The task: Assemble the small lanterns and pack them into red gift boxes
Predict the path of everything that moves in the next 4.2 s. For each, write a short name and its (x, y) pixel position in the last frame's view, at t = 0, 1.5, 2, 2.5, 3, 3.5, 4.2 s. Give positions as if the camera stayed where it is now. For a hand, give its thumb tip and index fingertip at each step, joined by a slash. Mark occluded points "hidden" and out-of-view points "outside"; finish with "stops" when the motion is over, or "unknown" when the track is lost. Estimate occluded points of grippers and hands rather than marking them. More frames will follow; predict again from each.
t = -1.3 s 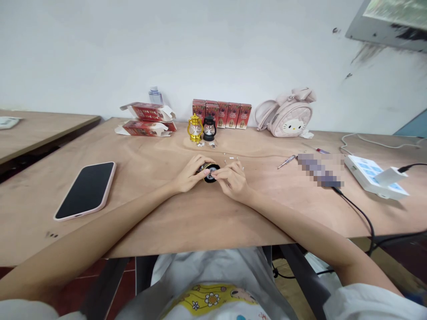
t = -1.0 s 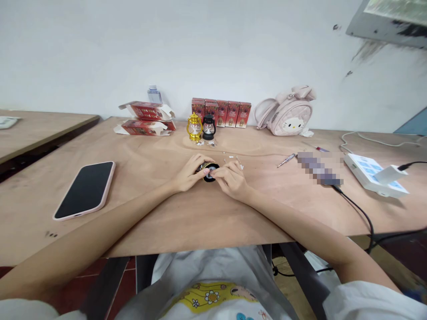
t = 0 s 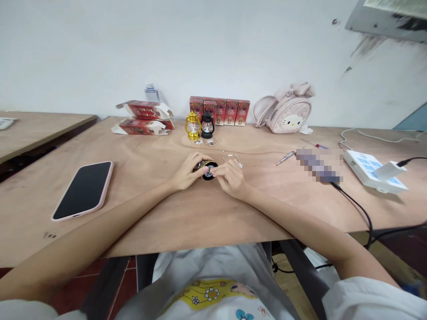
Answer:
bronze mini lantern: (206, 169) (206, 168) (205, 165) (200, 160) (203, 163) (206, 168) (203, 162)
silver button battery: hidden hidden (210, 177) (217, 201) stops
left hand: (209, 168)/(212, 163) (206, 168)/(212, 162) (205, 162)/(209, 160) (199, 154)/(202, 154) (204, 158)/(205, 158) (210, 166)/(213, 164) (202, 156)/(205, 157)
right hand: (216, 172)/(213, 178) (213, 176)/(211, 182) (217, 172)/(212, 176) (213, 184)/(209, 185) (214, 180)/(210, 182) (214, 172)/(211, 176) (213, 201)/(207, 193)

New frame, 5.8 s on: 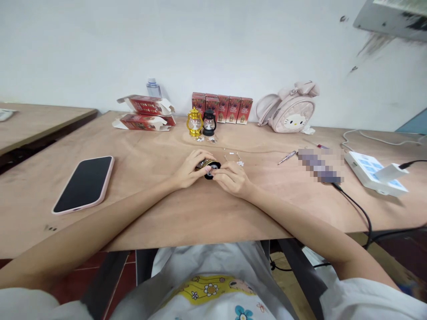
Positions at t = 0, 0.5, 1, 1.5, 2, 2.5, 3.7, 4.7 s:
bronze mini lantern: (208, 167) (205, 161) (205, 160) (205, 160) (204, 160) (204, 160) (198, 151) (206, 160)
silver button battery: (225, 149) (225, 149) (225, 149) (225, 149) (205, 162) (206, 161) hidden hidden
white battery cover: (241, 163) hidden hidden hidden hidden hidden hidden (209, 160)
left hand: (212, 167)/(215, 163) (205, 155)/(209, 155) (204, 154)/(209, 156) (204, 155)/(209, 156) (203, 154)/(208, 156) (203, 154)/(208, 156) (201, 152)/(199, 145) (206, 157)/(212, 155)
right hand: (214, 174)/(213, 180) (228, 157)/(224, 158) (228, 147)/(224, 146) (228, 147)/(223, 143) (209, 162)/(207, 162) (211, 161)/(209, 164) (241, 164)/(232, 160) (216, 163)/(213, 162)

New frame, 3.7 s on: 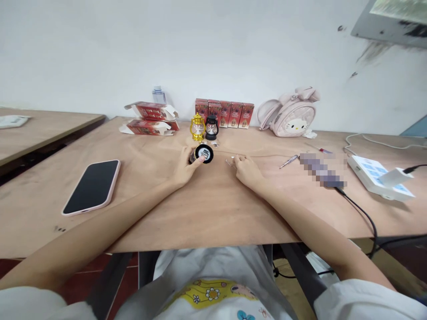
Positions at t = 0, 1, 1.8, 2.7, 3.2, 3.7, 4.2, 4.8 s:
bronze mini lantern: (201, 155) (209, 164) (209, 168) (208, 172) stops
white battery cover: hidden (212, 164) (212, 173) (210, 177) stops
left hand: (204, 156)/(202, 149) (209, 161)/(215, 159) (213, 167)/(218, 162) (214, 168)/(215, 165) (218, 181)/(215, 168) (213, 181)/(213, 169) (213, 182)/(213, 169) (213, 186)/(214, 168)
right hand: (243, 168)/(235, 164) (219, 166)/(216, 165) (217, 170)/(210, 172) (211, 176)/(209, 169) (211, 176)/(211, 172) (212, 179)/(209, 171) stops

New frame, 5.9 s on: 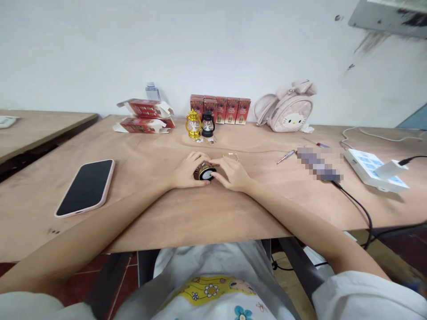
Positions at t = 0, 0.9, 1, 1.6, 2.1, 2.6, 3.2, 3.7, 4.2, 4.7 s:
white battery cover: (207, 175) (208, 174) (208, 174) (207, 173) (204, 165) (206, 167) (206, 168) stops
left hand: (210, 183)/(212, 166) (211, 183)/(212, 167) (211, 183)/(212, 167) (211, 182)/(211, 164) (210, 177)/(207, 156) (210, 180)/(209, 157) (211, 181)/(210, 159) stops
right hand: (211, 173)/(209, 164) (233, 156)/(229, 157) (232, 156)/(229, 157) (227, 155)/(223, 154) (213, 171)/(206, 171) (212, 171)/(209, 173) (210, 174)/(207, 177) (211, 176)/(208, 179) (211, 176)/(208, 179) (210, 174)/(209, 174)

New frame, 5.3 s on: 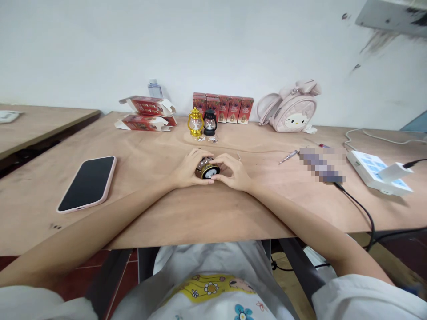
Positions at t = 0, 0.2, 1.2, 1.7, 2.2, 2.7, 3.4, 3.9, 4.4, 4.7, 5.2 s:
bronze mini lantern: (207, 168) (207, 168) (207, 170) (207, 170) (207, 170) (206, 164) (191, 149) stops
thin wire lantern handle: hidden hidden hidden hidden hidden hidden hidden (215, 160) (216, 159) (214, 163) (211, 170)
white battery cover: (210, 173) (210, 173) (209, 177) (209, 176) (209, 175) (209, 168) (189, 144) hidden hidden hidden hidden
left hand: (213, 183)/(214, 158) (213, 182)/(215, 159) (214, 182)/(215, 163) (213, 181)/(214, 163) (212, 177)/(214, 163) (211, 172)/(211, 160) (196, 148)/(193, 141) (193, 142)/(199, 147) (193, 141)/(205, 150) (190, 142)/(204, 149) (188, 142)/(201, 147)
right hand: (211, 178)/(210, 165) (213, 175)/(210, 166) (213, 174)/(210, 168) (213, 173)/(210, 168) (214, 172)/(210, 168) (227, 164)/(222, 157) (227, 159)/(221, 158) (220, 158)/(217, 159) (218, 160)/(218, 162) (218, 163)/(215, 158) (217, 173)/(218, 178)

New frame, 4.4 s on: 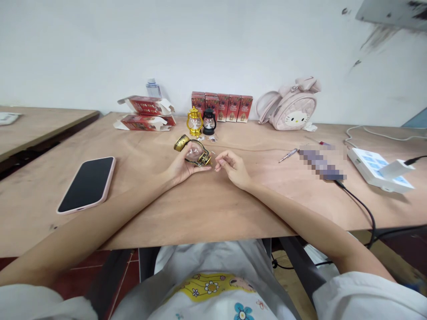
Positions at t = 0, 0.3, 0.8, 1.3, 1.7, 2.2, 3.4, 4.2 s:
thin wire lantern handle: (215, 158) (213, 162) (211, 169) (209, 171) (211, 166) (216, 156) (217, 161) (214, 164)
right hand: (218, 159)/(217, 161) (217, 162)/(215, 157) (216, 172)/(217, 177) (210, 176)/(215, 178) (210, 175)/(212, 176) (210, 171)/(211, 171) (208, 174)/(208, 173) (206, 177)/(210, 177)

